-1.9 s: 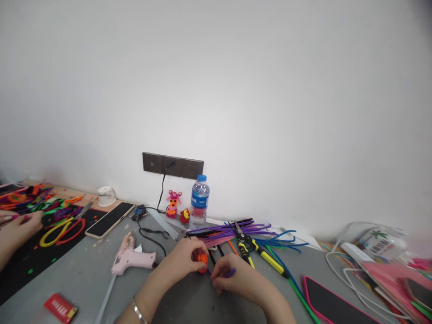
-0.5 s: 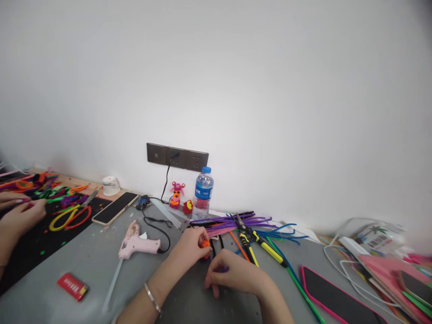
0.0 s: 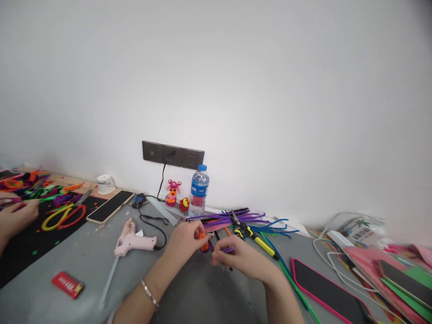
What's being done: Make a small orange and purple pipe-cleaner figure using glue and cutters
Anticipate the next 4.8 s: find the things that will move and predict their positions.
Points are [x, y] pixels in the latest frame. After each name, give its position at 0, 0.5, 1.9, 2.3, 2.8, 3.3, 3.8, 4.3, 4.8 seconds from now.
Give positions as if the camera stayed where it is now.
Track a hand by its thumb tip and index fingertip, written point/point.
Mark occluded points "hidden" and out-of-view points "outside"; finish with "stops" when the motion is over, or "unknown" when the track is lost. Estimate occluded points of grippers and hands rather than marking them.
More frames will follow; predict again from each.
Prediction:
purple pipe cleaner: [223, 250] [221, 239] [226, 221] [227, 222] [223, 234] [216, 258] [210, 267] [213, 263] [213, 265]
left hand: [208, 238]/[204, 237] [210, 245]/[210, 247] [208, 248]/[216, 234] [206, 246]/[211, 236] [203, 249]/[210, 245] [200, 248]/[211, 249] [199, 250]/[206, 251] [200, 249]/[210, 248] [202, 248]/[210, 248]
right hand: [212, 255]/[212, 269] [213, 242]/[215, 256] [222, 221]/[226, 231] [225, 219]/[227, 228] [218, 242]/[217, 242] [219, 264]/[216, 262] [213, 279]/[212, 274] [218, 273]/[217, 269] [219, 270]/[217, 268]

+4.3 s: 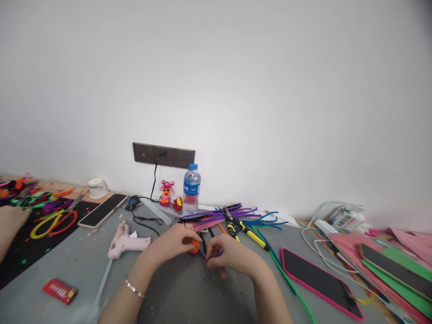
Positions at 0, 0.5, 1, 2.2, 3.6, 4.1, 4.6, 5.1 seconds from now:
orange and purple pipe-cleaner figure: [194, 247] [195, 246] [192, 246] [191, 244] [191, 227] [188, 213] [195, 221] [200, 235]
purple pipe cleaner: [206, 258] [205, 260] [208, 257] [201, 262] [202, 242] [198, 223] [202, 222] [207, 229]
left hand: [194, 246]/[204, 244] [195, 245]/[203, 244] [189, 248]/[194, 245] [190, 246]/[197, 245] [193, 228]/[195, 227] [191, 212]/[186, 212] [197, 217]/[193, 218] [205, 233]/[203, 231]
right hand: [211, 267]/[210, 264] [211, 264]/[210, 263] [215, 261]/[216, 261] [207, 275]/[207, 275] [204, 255]/[204, 255] [200, 233]/[200, 234] [203, 227]/[206, 227] [211, 222]/[210, 223]

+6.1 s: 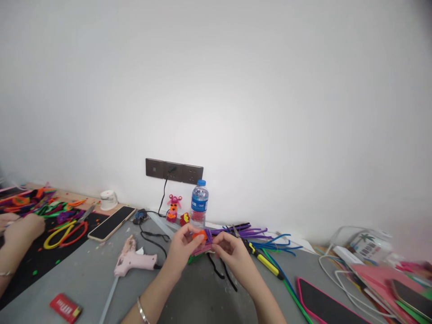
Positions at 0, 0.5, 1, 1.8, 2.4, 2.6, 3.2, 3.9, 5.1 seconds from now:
orange and purple pipe-cleaner figure: [201, 237] [208, 244] [209, 244] [209, 246] [209, 245] [210, 245] [206, 242] stops
left hand: [205, 235]/[199, 236] [209, 238]/[205, 241] [210, 239]/[206, 239] [211, 239]/[209, 243] [211, 240]/[213, 245] [212, 242]/[212, 247] [212, 240]/[208, 241] [207, 234]/[206, 237] [210, 237]/[208, 238]
right hand: [210, 245]/[213, 248] [211, 249]/[213, 250] [212, 244]/[215, 246] [213, 245]/[216, 249] [212, 245]/[218, 250] [212, 245]/[217, 251] [211, 241]/[212, 246] [213, 238]/[211, 238] [213, 240]/[209, 239]

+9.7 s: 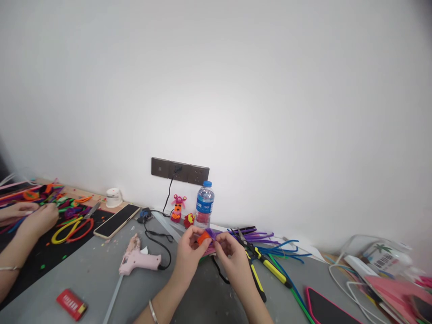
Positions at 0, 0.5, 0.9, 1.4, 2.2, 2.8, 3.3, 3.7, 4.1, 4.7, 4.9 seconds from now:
orange and purple pipe-cleaner figure: [205, 237] [202, 235] [206, 236] [209, 243] [207, 238] [205, 238] [213, 248] [221, 261] [216, 252] [204, 234] [207, 237]
purple pipe cleaner: [212, 236] [209, 237] [213, 238] [215, 237] [214, 238] [213, 239] [222, 244] [226, 246] [226, 244] [211, 246] [215, 240]
left hand: [210, 239]/[204, 237] [206, 237]/[201, 236] [208, 237]/[205, 234] [214, 239]/[208, 242] [210, 238]/[207, 233] [204, 241]/[209, 233] [211, 250]/[218, 249] [219, 265]/[227, 263] [220, 257]/[217, 249] [209, 236]/[204, 233] [207, 240]/[207, 236]
right hand: [214, 241]/[214, 245] [211, 243]/[213, 252] [211, 243]/[216, 250] [213, 241]/[216, 247] [213, 241]/[216, 248] [210, 244]/[217, 254] [226, 235]/[228, 245] [230, 233]/[231, 240] [229, 234]/[231, 243] [212, 252]/[212, 259] [213, 247]/[214, 260]

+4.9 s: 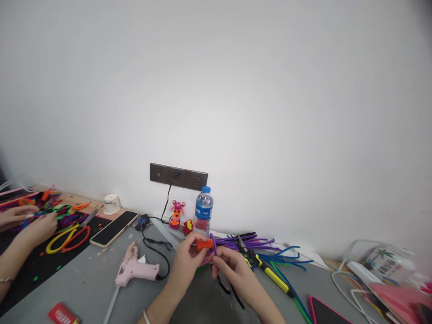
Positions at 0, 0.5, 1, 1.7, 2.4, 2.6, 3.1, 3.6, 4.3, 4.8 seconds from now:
orange and purple pipe-cleaner figure: [206, 244] [202, 242] [204, 243] [206, 244] [210, 258] [210, 272] [208, 288] [210, 279] [213, 273] [212, 278]
purple pipe cleaner: [215, 248] [212, 248] [212, 248] [219, 245] [221, 258] [220, 262] [219, 270] [225, 270] [230, 292] [235, 297]
left hand: [206, 247]/[207, 243] [207, 242]/[202, 241] [206, 240]/[203, 241] [210, 244]/[206, 240] [209, 261]/[213, 250] [208, 276]/[215, 266] [212, 290]/[219, 288] [210, 285]/[219, 275] [212, 272]/[222, 262] [211, 277]/[220, 273]
right hand: [213, 255]/[213, 269] [213, 255]/[216, 276] [210, 255]/[212, 270] [222, 251]/[223, 242] [225, 260]/[222, 259] [225, 264]/[226, 268] [224, 263]/[227, 270] [221, 266]/[216, 267] [218, 267]/[210, 262] [222, 273]/[220, 274]

